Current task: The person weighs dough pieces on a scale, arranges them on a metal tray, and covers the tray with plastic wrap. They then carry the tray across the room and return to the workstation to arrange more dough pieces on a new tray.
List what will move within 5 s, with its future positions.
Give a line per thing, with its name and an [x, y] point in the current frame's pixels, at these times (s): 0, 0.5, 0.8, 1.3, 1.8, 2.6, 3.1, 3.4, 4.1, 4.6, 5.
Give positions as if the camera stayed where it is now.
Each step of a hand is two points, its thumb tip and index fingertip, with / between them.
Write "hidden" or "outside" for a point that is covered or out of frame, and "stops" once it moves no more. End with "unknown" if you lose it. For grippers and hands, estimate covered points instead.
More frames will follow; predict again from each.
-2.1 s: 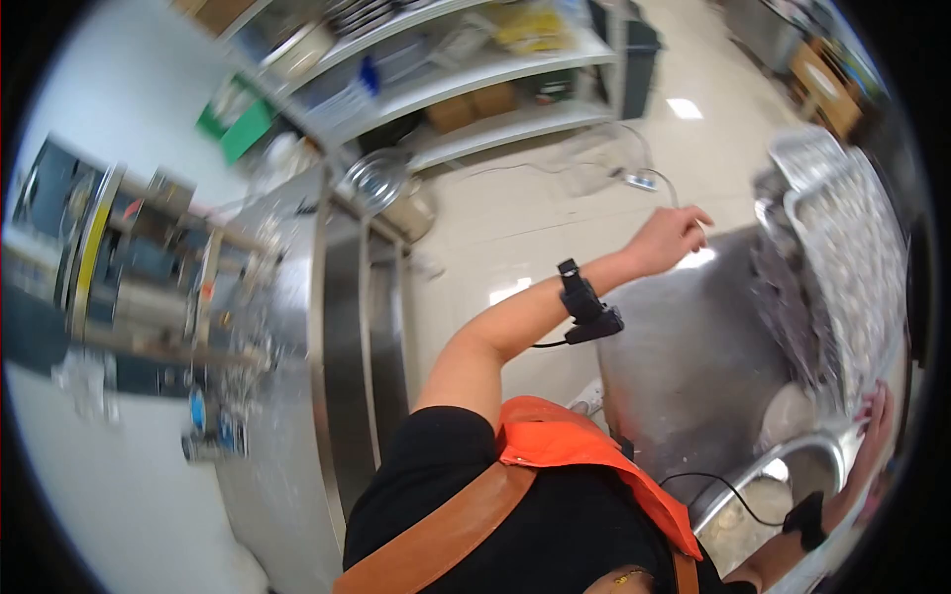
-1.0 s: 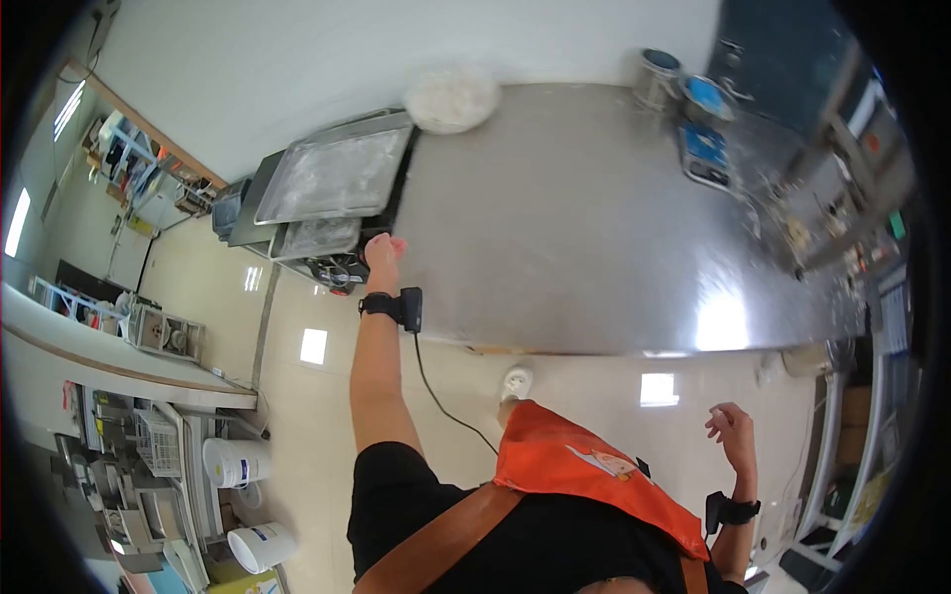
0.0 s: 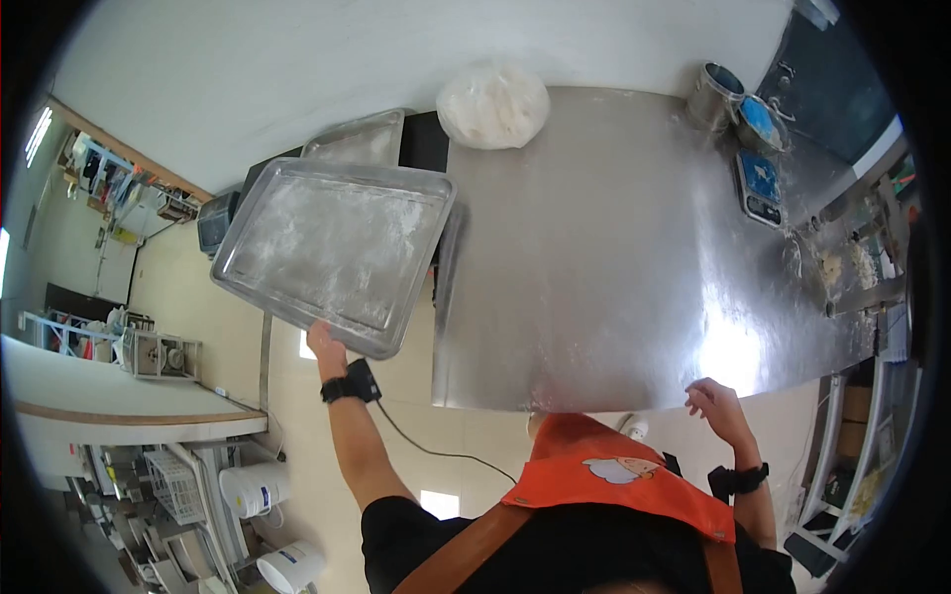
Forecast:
floured metal tray: [334, 252] [467, 342] [594, 313] [589, 261] [632, 247] stops
small dough piece: hidden hidden hidden hidden hidden [810, 239] [652, 150] [553, 148] stops
small dough piece: hidden hidden hidden hidden hidden [785, 240] [624, 188] [565, 179] [581, 160] [561, 158] [561, 158]
small dough piece: hidden hidden hidden hidden hidden [765, 227] [593, 184] [542, 184] [512, 193] [561, 211] [565, 202]
small dough piece: hidden hidden hidden hidden hidden [763, 247] [598, 209] [545, 204] [522, 210] [552, 223] [550, 230]
left hand: [324, 321]/[325, 324] [408, 475]/[401, 471] [523, 398]/[511, 386] [536, 318]/[540, 300] [761, 271]/[758, 257] [781, 221]/[778, 237] [618, 181]/[611, 191] [555, 180]/[555, 184] [517, 190]/[523, 192] [564, 212]/[554, 193] [554, 215]/[558, 213]
right hand: [693, 394]/[690, 394] [747, 406]/[740, 411] [768, 351]/[758, 357] [830, 266]/[841, 268] [813, 295]/[816, 286] [825, 226]/[812, 230] [667, 148]/[658, 142] [560, 145]/[556, 138] [585, 164]/[583, 160] [568, 202]/[561, 196] [568, 191]/[565, 181]

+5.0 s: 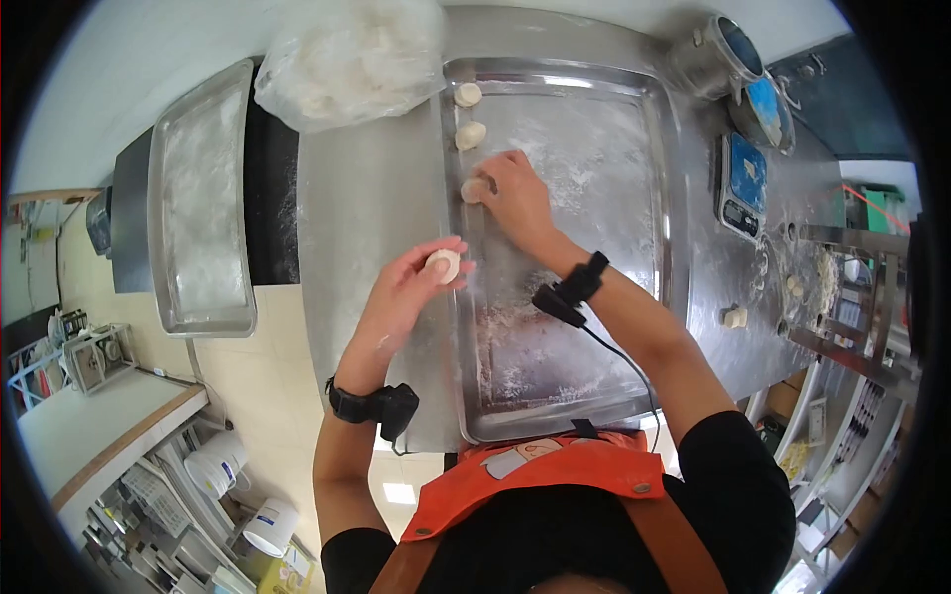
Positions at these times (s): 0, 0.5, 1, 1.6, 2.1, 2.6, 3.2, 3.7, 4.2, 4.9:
small dough piece: [443, 266] [489, 245] [481, 225] stops
small dough piece: [740, 315] [740, 315] [740, 315] [740, 315] [740, 315] [725, 325] [601, 398] [479, 267] stops
small dough piece: [731, 319] [731, 319] [731, 319] [731, 319] [731, 319] [719, 342] [574, 417] [451, 398] [494, 321] [488, 312]
left hand: [446, 262]/[457, 241] [447, 264]/[438, 227] [459, 285]/[437, 260] [457, 272]/[436, 242] [740, 340]/[753, 310] [732, 322]/[727, 327] [584, 409]/[587, 377] [452, 410]/[450, 372] [471, 407]/[466, 368] [742, 345]/[759, 329]
right hand: [479, 183]/[476, 165] [490, 260]/[490, 233] [483, 136]/[493, 129] [687, 238]/[679, 225] [788, 284]/[797, 277] [758, 341]/[760, 333] [619, 421]/[611, 402] [480, 290]/[484, 273] [497, 332]/[498, 316] [736, 338]/[741, 327]

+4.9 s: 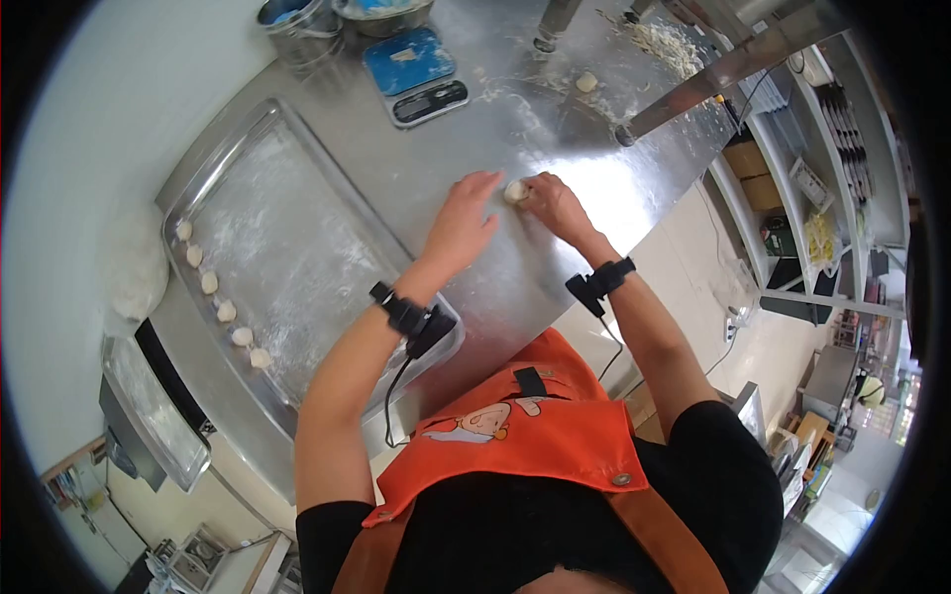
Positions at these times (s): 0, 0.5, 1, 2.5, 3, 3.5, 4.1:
small dough piece: hidden [365, 300] [253, 478] [292, 394] stops
small dough piece: hidden [459, 197] [314, 427] hidden [312, 425] stops
small dough piece: hidden hidden hidden hidden [527, 117] [282, 262] [193, 205]
small dough piece: hidden hidden hidden hidden hidden [276, 265] [179, 312]
small dough piece: hidden hidden [465, 192] [465, 192] [463, 187] [278, 323] [179, 354]
left hand: [492, 211]/[497, 178] [364, 314]/[358, 288] [255, 491]/[241, 481] [342, 352]/[343, 334] [457, 195]/[455, 182] [262, 282]/[280, 281] [163, 327]/[170, 319]
right hand: [523, 202]/[525, 185] [468, 206]/[452, 192] [311, 437]/[309, 427] [564, 102]/[568, 85] [526, 119]/[523, 106] [271, 283]/[253, 257] [186, 216]/[182, 204]

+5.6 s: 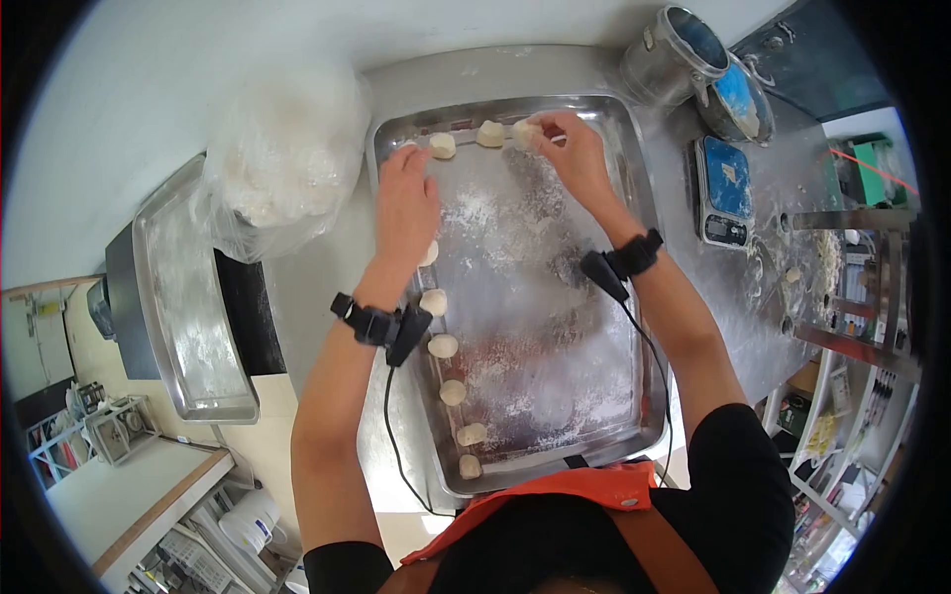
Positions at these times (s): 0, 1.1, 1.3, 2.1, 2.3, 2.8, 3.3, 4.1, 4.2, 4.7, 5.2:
small dough piece: hidden hidden hidden [502, 290] [513, 284] [531, 277] [494, 260] [555, 118] stops
small dough piece: hidden hidden [771, 254] [606, 133] [582, 122] [586, 115] stops
small dough piece: hidden hidden hidden hidden hidden [793, 273] [793, 273] [793, 273] [793, 273] [777, 260] [731, 342]
left hand: [431, 181]/[430, 152] [625, 310]/[621, 297] [696, 313]/[688, 280] [491, 297]/[494, 261] [511, 291]/[511, 259] [521, 278]/[526, 265] [488, 266]/[482, 251] [522, 136]/[524, 112] [544, 135]/[547, 105] [710, 326]/[699, 311] [745, 326]/[734, 320]
right hand: [530, 139]/[533, 123] [780, 258]/[790, 248] [771, 268]/[777, 246] [614, 139]/[614, 125] [586, 124]/[590, 113] [516, 139]/[504, 126] [504, 216]/[494, 198] [627, 168]/[627, 161] [673, 235]/[673, 229] [772, 264]/[778, 258] [755, 219]/[756, 201]

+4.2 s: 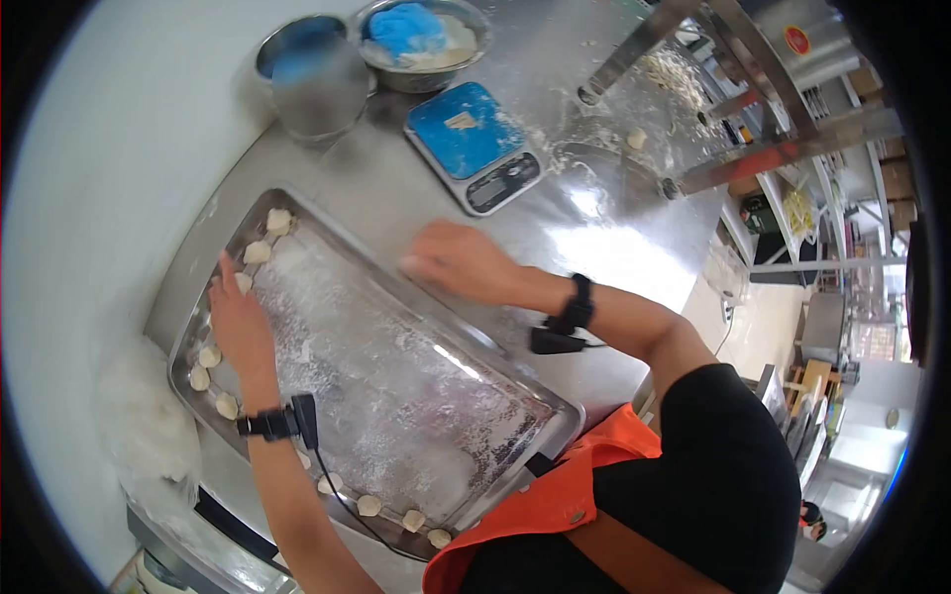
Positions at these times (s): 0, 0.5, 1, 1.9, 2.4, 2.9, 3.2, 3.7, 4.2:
small dough piece: hidden hidden [645, 139] [475, 216] [237, 395] [236, 385] stops
small dough piece: [636, 138] [600, 148] [553, 335] [435, 520] [292, 524] [257, 415] [244, 361] stops
small dough piece: hidden hidden hidden hidden hidden hidden [634, 143] [634, 143] [538, 132]
left hand: [246, 291]/[230, 265] [512, 338]/[498, 321] [560, 303]/[553, 294] [410, 520]/[410, 495] [276, 530]/[270, 501] [262, 440]/[236, 423] [241, 396]/[236, 382] [300, 464]/[283, 445] [311, 428]/[298, 409]
right hand: [419, 266]/[419, 255] [596, 156]/[601, 143] [537, 134]/[525, 114] [485, 232]/[454, 201] [239, 400]/[227, 382] [258, 412]/[256, 397] [241, 361]/[245, 347] [599, 143]/[598, 138] [535, 135]/[527, 122]

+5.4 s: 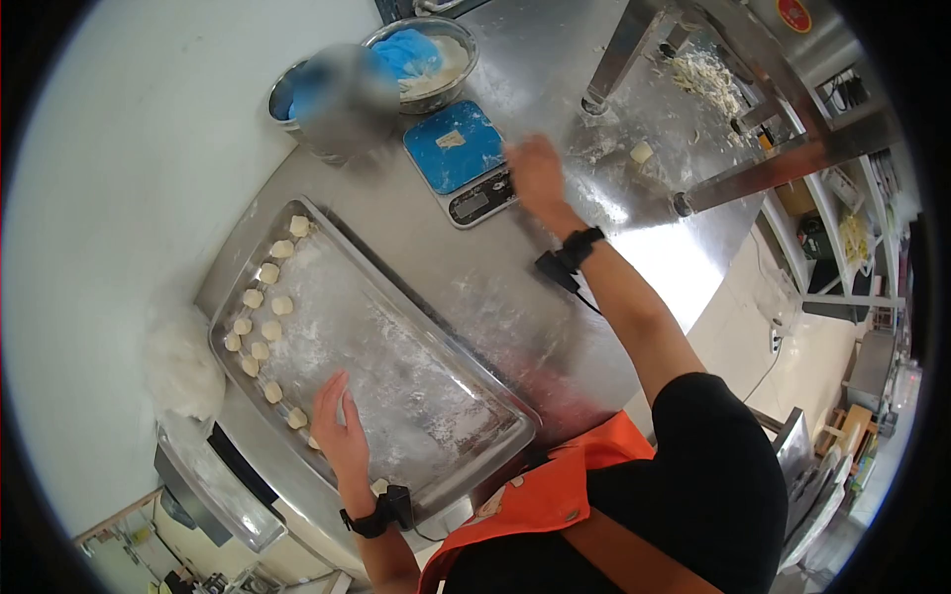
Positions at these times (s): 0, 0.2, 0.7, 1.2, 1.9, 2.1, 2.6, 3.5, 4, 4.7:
floured metal tray: [357, 364] [357, 364] [357, 364] [357, 364] [357, 364] [357, 364] [357, 364] [363, 377] [401, 374] [399, 388]
blue digital scale: [462, 162] [465, 161] [406, 190] stops
small dough piece: [379, 487] [379, 487] [379, 487] [379, 487] [379, 487] [379, 487] [379, 485] [399, 489] stops
small dough piece: [640, 153] [640, 153] [640, 153] [585, 159] [308, 269] stops
small dough piece: hidden hidden hidden hidden hidden hidden [644, 155] [644, 155] [644, 155] [483, 255]
left hand: [346, 396]/[343, 377] [373, 356]/[371, 338] [426, 292]/[427, 276] [414, 433]/[411, 416] [328, 507]/[320, 498] [343, 505]/[335, 496] [368, 534]/[358, 526] [361, 505]/[350, 499] [395, 506]/[381, 503] [436, 468]/[428, 454]
right hand: [507, 154]/[517, 142] [513, 150]/[513, 137] [554, 177]/[562, 153] [580, 173]/[579, 153] [303, 302]/[305, 284] [373, 343]/[377, 327] [379, 499]/[373, 487] [417, 467]/[419, 457] [575, 281]/[571, 283] [485, 264]/[476, 250]

